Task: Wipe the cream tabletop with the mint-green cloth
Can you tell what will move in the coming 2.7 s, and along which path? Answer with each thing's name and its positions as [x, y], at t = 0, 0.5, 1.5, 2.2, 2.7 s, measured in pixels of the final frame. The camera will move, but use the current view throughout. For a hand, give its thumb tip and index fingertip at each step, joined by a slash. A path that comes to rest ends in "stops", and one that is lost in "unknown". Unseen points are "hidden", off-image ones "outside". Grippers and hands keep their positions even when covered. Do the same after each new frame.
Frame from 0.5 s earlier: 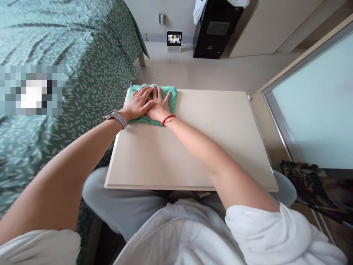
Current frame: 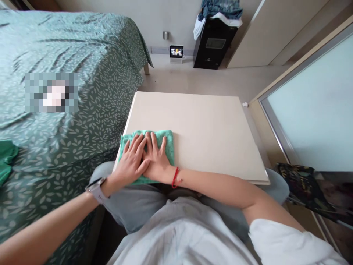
mint-green cloth: [147, 156] [137, 141] [143, 117] [148, 161] [167, 112]
left hand: [148, 158]/[148, 138] [138, 134]/[132, 120] [143, 111]/[143, 104] [153, 162]/[150, 144] [172, 106]/[169, 100]
right hand: [138, 158]/[134, 139] [130, 138]/[124, 129] [136, 115]/[135, 105] [143, 166]/[132, 146] [163, 111]/[160, 100]

